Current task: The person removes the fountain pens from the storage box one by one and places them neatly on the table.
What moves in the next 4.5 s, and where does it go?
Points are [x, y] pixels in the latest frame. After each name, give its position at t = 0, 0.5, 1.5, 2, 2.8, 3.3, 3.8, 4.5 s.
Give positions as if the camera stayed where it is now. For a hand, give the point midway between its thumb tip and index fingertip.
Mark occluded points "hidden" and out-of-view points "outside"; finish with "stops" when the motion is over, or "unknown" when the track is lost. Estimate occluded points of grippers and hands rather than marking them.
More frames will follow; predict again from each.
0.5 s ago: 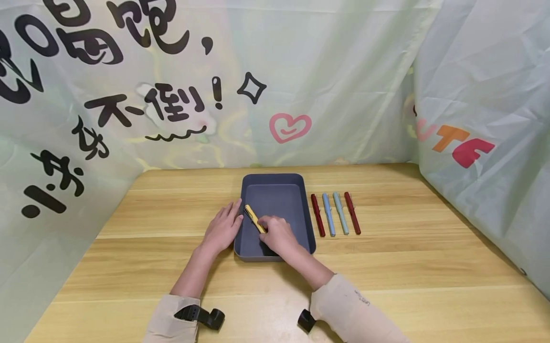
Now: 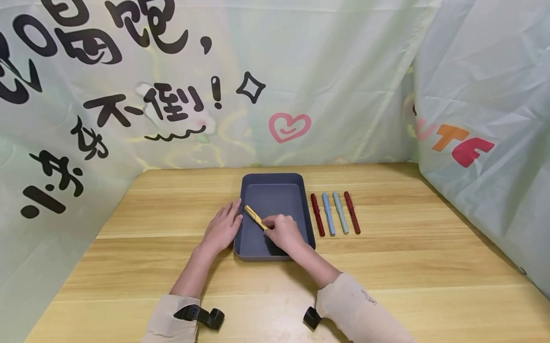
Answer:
yellow fountain pen: [261, 224] [265, 223] [268, 217] [273, 215] [287, 210] [297, 209] [307, 207] [322, 204]
right hand: [267, 228] [270, 228] [276, 225] [281, 224] [295, 219] [306, 217] [316, 215] [333, 214]

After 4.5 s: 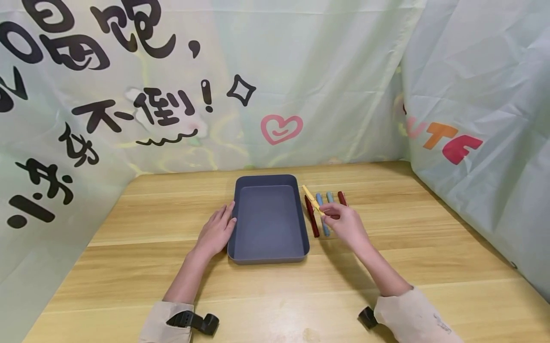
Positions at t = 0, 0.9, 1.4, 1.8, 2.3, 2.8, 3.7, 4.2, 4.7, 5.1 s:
yellow fountain pen: [315, 205] [339, 202] [344, 199] [348, 198] [352, 200] [355, 204] [357, 208] stops
right hand: [326, 214] [349, 210] [355, 208] [359, 208] [362, 208] [365, 210] stops

